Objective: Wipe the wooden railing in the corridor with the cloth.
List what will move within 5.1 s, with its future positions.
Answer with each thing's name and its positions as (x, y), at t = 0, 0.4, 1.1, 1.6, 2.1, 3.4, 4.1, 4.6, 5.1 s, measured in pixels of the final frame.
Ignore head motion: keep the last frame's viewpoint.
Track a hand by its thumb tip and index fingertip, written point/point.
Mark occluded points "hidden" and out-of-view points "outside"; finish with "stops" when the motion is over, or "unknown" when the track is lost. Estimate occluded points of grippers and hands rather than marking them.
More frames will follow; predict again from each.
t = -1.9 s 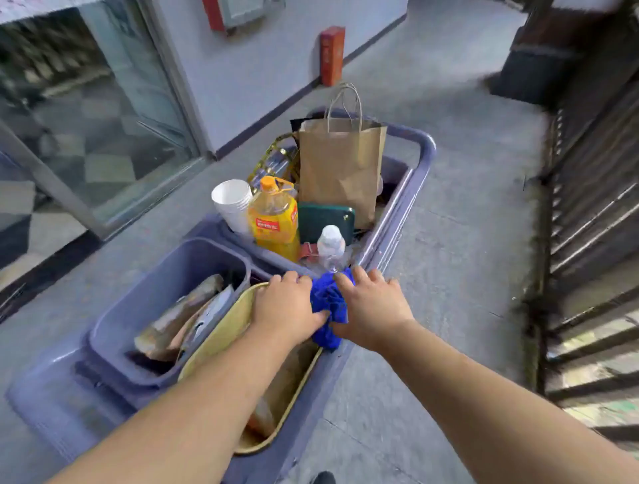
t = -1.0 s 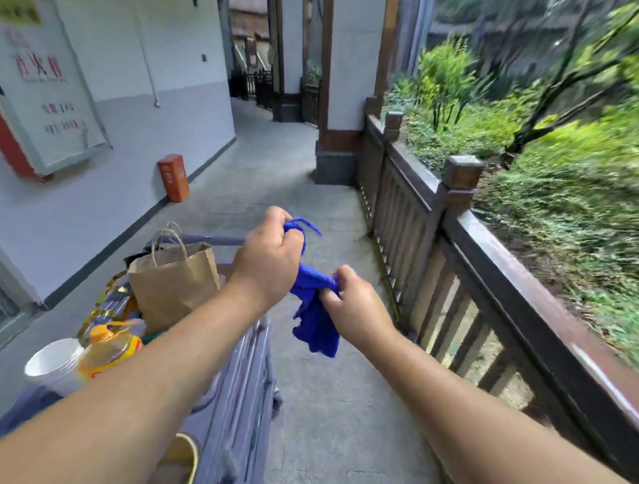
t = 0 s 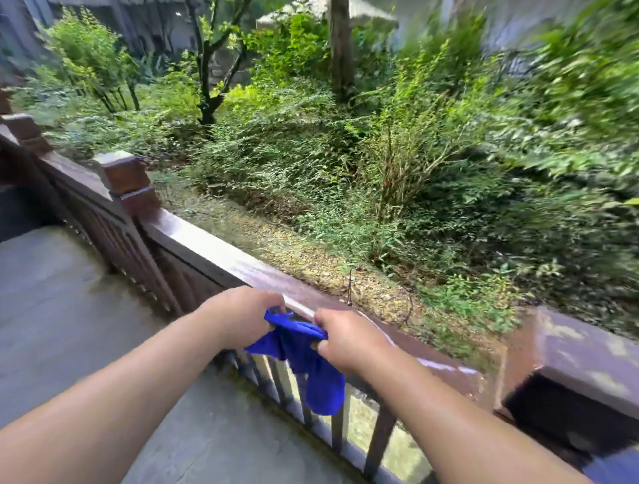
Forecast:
blue cloth: (303, 354) (375, 359) (428, 358) (414, 349) (349, 323) (349, 323) (247, 269) (212, 250) (182, 234)
left hand: (269, 320)/(281, 315) (351, 326)/(353, 327) (426, 378)/(442, 362) (418, 367)/(424, 350) (330, 319)/(341, 317) (340, 331)/(342, 332) (237, 272)/(244, 273) (201, 250)/(204, 253) (176, 234)/(177, 237)
right hand: (315, 341)/(318, 333) (410, 358)/(407, 350) (444, 383)/(444, 371) (423, 371)/(428, 359) (382, 376)/(425, 333) (366, 359)/(391, 319) (276, 308)/(299, 275) (230, 283)/(253, 255) (186, 252)/(198, 232)

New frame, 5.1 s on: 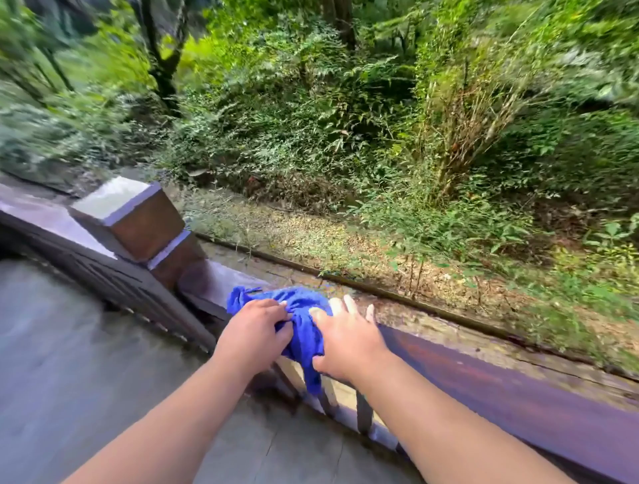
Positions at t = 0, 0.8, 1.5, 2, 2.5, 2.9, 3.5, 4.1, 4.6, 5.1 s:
blue cloth: (293, 321) (78, 340) (29, 248) (93, 244) (124, 225) (80, 232) (118, 226) (93, 226) (42, 216) (2, 205)
left hand: (284, 326)/(282, 327) (73, 325)/(80, 318) (22, 233)/(28, 227) (121, 230)/(132, 230) (107, 241)/(122, 244) (69, 229)/(90, 231) (101, 250)/(118, 249) (75, 242)/(88, 247) (26, 220)/(50, 219) outside/(9, 209)
right hand: (316, 359)/(314, 309) (111, 348)/(136, 309) (45, 263)/(89, 222) (105, 233)/(129, 199) (107, 253)/(129, 209) (88, 262)/(118, 222) (102, 254)/(115, 211) (78, 253)/(117, 213) (63, 244)/(91, 218) (23, 233)/(48, 201)

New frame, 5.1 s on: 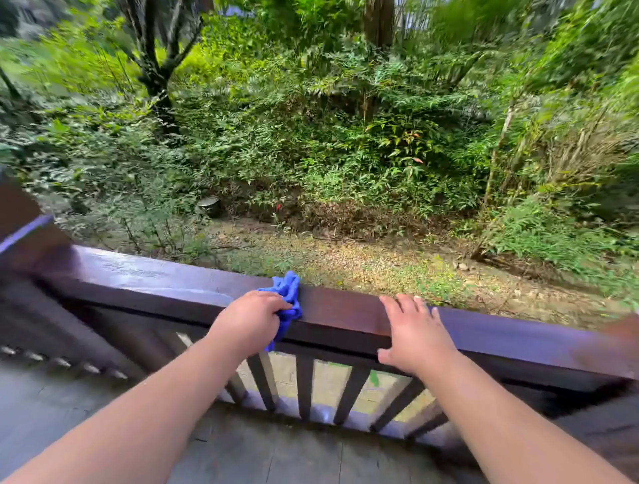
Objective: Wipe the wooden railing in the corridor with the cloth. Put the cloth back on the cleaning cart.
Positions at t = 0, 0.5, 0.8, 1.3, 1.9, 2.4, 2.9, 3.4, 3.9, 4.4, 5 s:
blue cloth: (284, 304) (274, 296) (270, 294) (167, 279) (81, 269) (72, 261) (110, 264) (317, 256) outside outside hidden
left hand: (266, 316)/(289, 308) (258, 313)/(281, 306) (250, 312)/(276, 302) (147, 291)/(170, 285) (61, 278)/(86, 274) (52, 274)/(82, 274) (105, 250)/(119, 243) (299, 263)/(307, 234) outside outside unknown
right hand: (377, 350)/(385, 291) (298, 332)/(305, 272) (296, 326)/(300, 287) (287, 322)/(296, 284) (123, 301)/(145, 256) (129, 295)/(149, 255) (89, 285)/(128, 241) (328, 274)/(331, 244) outside outside unknown

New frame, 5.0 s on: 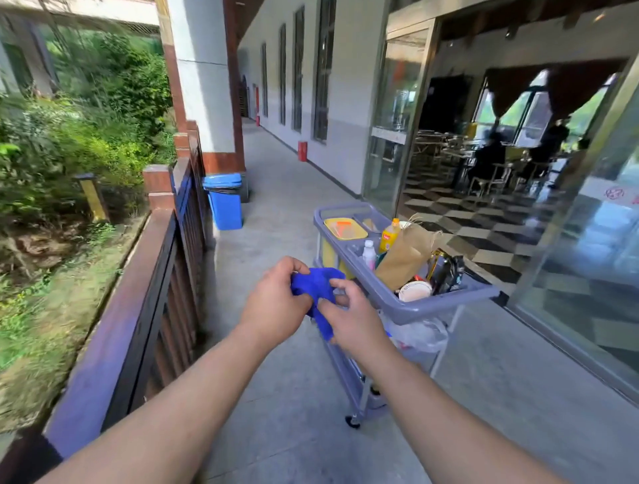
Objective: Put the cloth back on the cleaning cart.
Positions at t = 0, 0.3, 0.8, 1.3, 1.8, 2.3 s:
blue cloth: (316, 291) (307, 271) (298, 228) (301, 204) (320, 209) (343, 217)
left hand: (301, 300)/(307, 279) (305, 276)/(302, 259) (295, 230)/(293, 219) (298, 208)/(298, 199) (314, 209)/(319, 203) (337, 216)/(341, 213)
right hand: (318, 303)/(323, 286) (315, 279)/(312, 266) (302, 235)/(301, 226) (305, 210)/(303, 201) (322, 216)/(325, 210) (344, 221)/(348, 219)

